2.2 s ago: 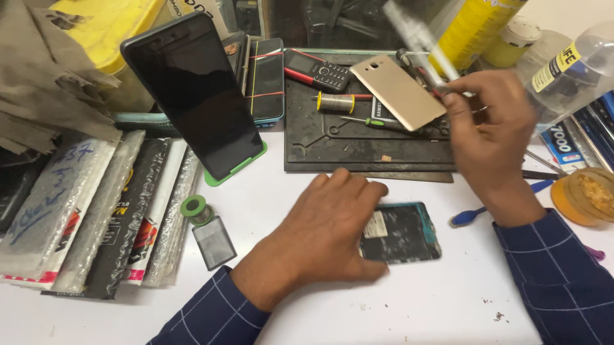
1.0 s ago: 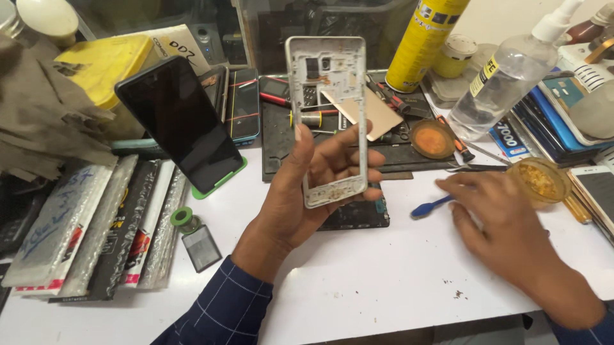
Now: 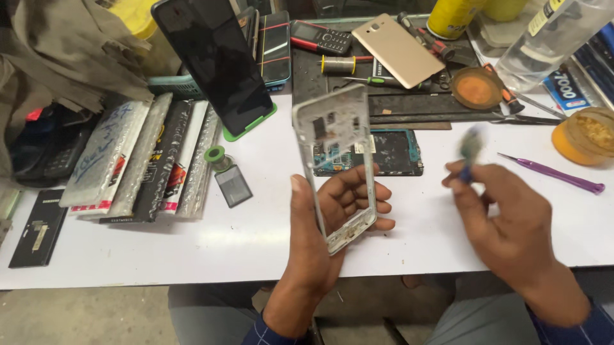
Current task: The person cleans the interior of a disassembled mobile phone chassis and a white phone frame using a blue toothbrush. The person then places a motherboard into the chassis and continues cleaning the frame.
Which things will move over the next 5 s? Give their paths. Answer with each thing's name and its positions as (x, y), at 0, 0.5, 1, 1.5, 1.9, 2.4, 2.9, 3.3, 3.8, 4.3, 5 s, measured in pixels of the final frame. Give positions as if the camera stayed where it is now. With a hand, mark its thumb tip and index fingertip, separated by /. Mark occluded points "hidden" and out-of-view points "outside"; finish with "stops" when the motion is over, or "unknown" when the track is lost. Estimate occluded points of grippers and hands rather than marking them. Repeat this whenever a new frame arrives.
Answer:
white phone frame: (338, 165) (326, 13) (282, 8) (284, 9) (277, 6) (279, 2) (279, 10) (285, 21) (326, 35) (343, 48) (339, 130)
blue toothbrush: (468, 161) (429, 93) (381, 70) (382, 79) (360, 105) (360, 101) (354, 111) (372, 81) (401, 66) (421, 45) (446, 90)
left hand: (290, 176)/(377, 172) (272, 19)/(383, 26) (240, 31)/(335, 17) (244, 31)/(335, 17) (246, 35)/(319, 15) (254, 37)/(317, 16) (249, 36)/(319, 20) (255, 33)/(323, 29) (295, 27)/(345, 51) (314, 33)/(365, 67) (335, 46)/(380, 53)
right hand: (456, 184)/(455, 169) (432, 101)/(445, 94) (380, 77)/(394, 65) (382, 88)/(394, 78) (371, 110)/(376, 114) (368, 105)/(375, 104) (371, 102)/(380, 103) (380, 90)/(391, 88) (401, 67)/(417, 67) (422, 42)/(434, 42) (391, 92)/(391, 100)

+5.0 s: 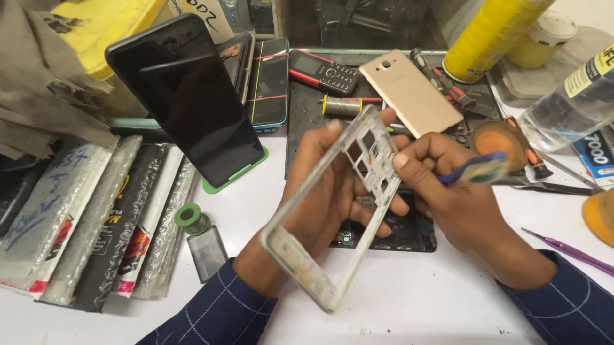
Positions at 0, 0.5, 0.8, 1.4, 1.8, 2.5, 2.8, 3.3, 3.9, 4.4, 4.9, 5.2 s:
white phone frame: (336, 206) (293, 205) (288, 207) (276, 200) (277, 199) (251, 191) (271, 199) (280, 201) (272, 225) stops
blue toothbrush: (470, 171) (441, 171) (416, 140) (416, 148) (418, 148) (415, 161) (419, 151) (418, 146) (403, 163) (385, 188) (384, 179) (380, 195)
left hand: (337, 122)/(391, 117) (339, 116)/(381, 119) (328, 117)/(379, 146) (319, 110)/(374, 139) (316, 108)/(375, 139) (286, 98)/(351, 131) (311, 106)/(366, 146) (318, 113)/(370, 144) (290, 113)/(330, 118) (297, 122)/(319, 120) (293, 124)/(308, 121) (277, 118)/(299, 113)
right hand: (401, 162)/(401, 168) (400, 172)/(405, 167) (422, 139)/(441, 140) (408, 149)/(443, 143) (411, 148)/(443, 142) (406, 163)/(438, 155) (405, 155)/(444, 147) (410, 148)/(445, 146) (399, 166)/(427, 160) (387, 187)/(413, 176) (388, 180)/(410, 172) (382, 198)/(403, 182)

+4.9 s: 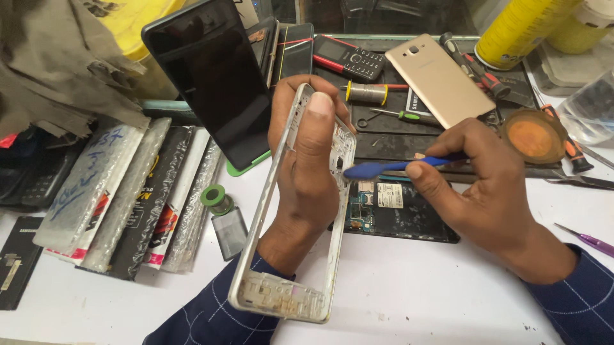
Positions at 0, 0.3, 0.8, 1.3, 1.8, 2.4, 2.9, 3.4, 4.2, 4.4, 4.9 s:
white phone frame: (296, 204) (291, 203) (292, 200) (296, 198) (295, 198) (294, 197) (294, 201) (296, 208) (290, 208) (286, 204) (365, 191)
blue toothbrush: (408, 166) (403, 182) (405, 189) (406, 202) (406, 223) (411, 203) (410, 190) (428, 153) (431, 155) (438, 146) (500, 126)
left hand: (319, 104)/(334, 102) (303, 98)/(324, 95) (299, 97)/(315, 98) (304, 94)/(315, 96) (305, 95)/(315, 100) (300, 94)/(313, 99) (304, 100)/(316, 103) (318, 106)/(334, 109) (315, 104)/(336, 102) (313, 96)/(340, 104) (369, 107)/(329, 106)
right hand: (412, 167)/(435, 159) (405, 185)/(428, 169) (404, 195)/(432, 176) (405, 205)/(432, 182) (403, 225)/(430, 194) (404, 206)/(439, 182) (405, 194)/(437, 174) (417, 157)/(453, 149) (419, 156)/(457, 149) (423, 150)/(461, 145) (485, 136)/(483, 126)

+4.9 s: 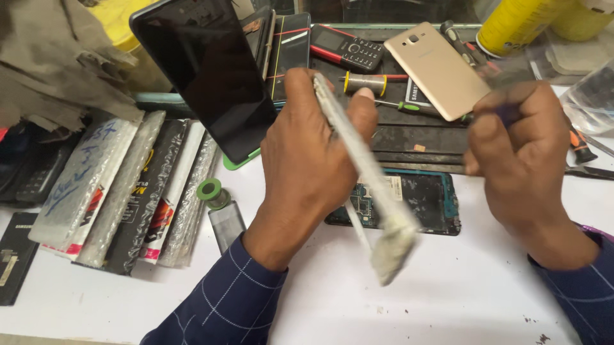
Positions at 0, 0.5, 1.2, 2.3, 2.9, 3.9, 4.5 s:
white phone frame: (363, 182) (389, 156) (378, 224) (436, 247) (424, 104) (493, 275) (479, 70)
blue toothbrush: (501, 115) (574, 220) (550, 198) outside (586, 196) outside hidden
left hand: (366, 97)/(325, 96) (376, 112)/(302, 99) (244, 30)/(258, 49) (340, 82)/(336, 86) (387, 117)/(385, 110) (333, 69)/(343, 90) (425, 170)/(385, 76)
right hand: (484, 124)/(483, 115) (485, 175)/(456, 194) (454, 213)/(449, 238) (522, 226)/(526, 252) (514, 150)/(475, 160) (540, 223)/(521, 230) (543, 139)/(514, 134)

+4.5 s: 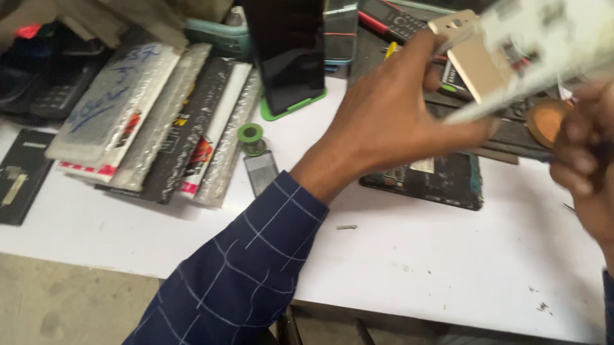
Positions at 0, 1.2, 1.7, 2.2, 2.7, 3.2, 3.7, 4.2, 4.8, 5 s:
white phone frame: (542, 53) (445, 67) (447, 92) (470, 102) (485, 149) (482, 73) (525, 59) (524, 76) (525, 83) (529, 82)
blue toothbrush: hidden (569, 133) (604, 147) (541, 183) (595, 88) outside (606, 187) (535, 195) (497, 197) (494, 196)
left hand: (485, 134)/(451, 46) (418, 128)/(484, 87) (432, 125)/(473, 98) (444, 54)/(442, 35) (429, 97)/(431, 88) (422, 83)/(418, 78) (447, 84)/(447, 67) (454, 99)/(455, 79) (459, 106)/(459, 88) (460, 104)/(460, 86)
right hand: (588, 122)/(561, 116) (492, 118)/(492, 122) (498, 131)/(481, 131) (512, 128)/(520, 124) (500, 134)/(494, 148) (609, 89)/outside (489, 137)/(487, 123) (490, 134)/(495, 121) (480, 142)/(479, 121) (481, 144)/(481, 124)

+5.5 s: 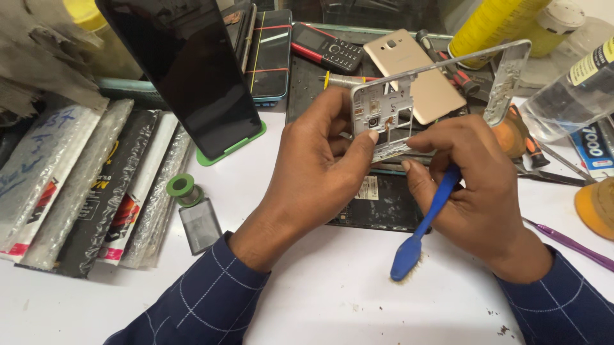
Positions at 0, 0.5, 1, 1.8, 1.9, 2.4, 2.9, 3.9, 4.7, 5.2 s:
white phone frame: (439, 101) (430, 106) (406, 117) (406, 113) (405, 113) (391, 110) (415, 144) (412, 150) (439, 162) (436, 179)
blue toothbrush: (427, 220) (418, 225) (478, 214) (571, 115) (569, 115) (564, 68) (431, 118) (442, 115) (570, 113) (560, 142)
left hand: (374, 134)/(372, 110) (372, 134)/(370, 111) (352, 129)/(345, 104) (351, 115)/(359, 108) (354, 115)/(361, 112) (344, 110)/(350, 104) (362, 131)/(364, 109) (367, 140)/(371, 108) (371, 142)/(379, 110) (361, 132)/(375, 125)
right hand: (408, 169)/(413, 143) (407, 168)/(406, 151) (451, 141)/(462, 127) (483, 102)/(471, 109) (484, 102)/(471, 109) (535, 99)/(537, 83) (449, 112)/(458, 114) (456, 115)/(476, 112) (530, 97)/(491, 112) (486, 123)/(470, 137)

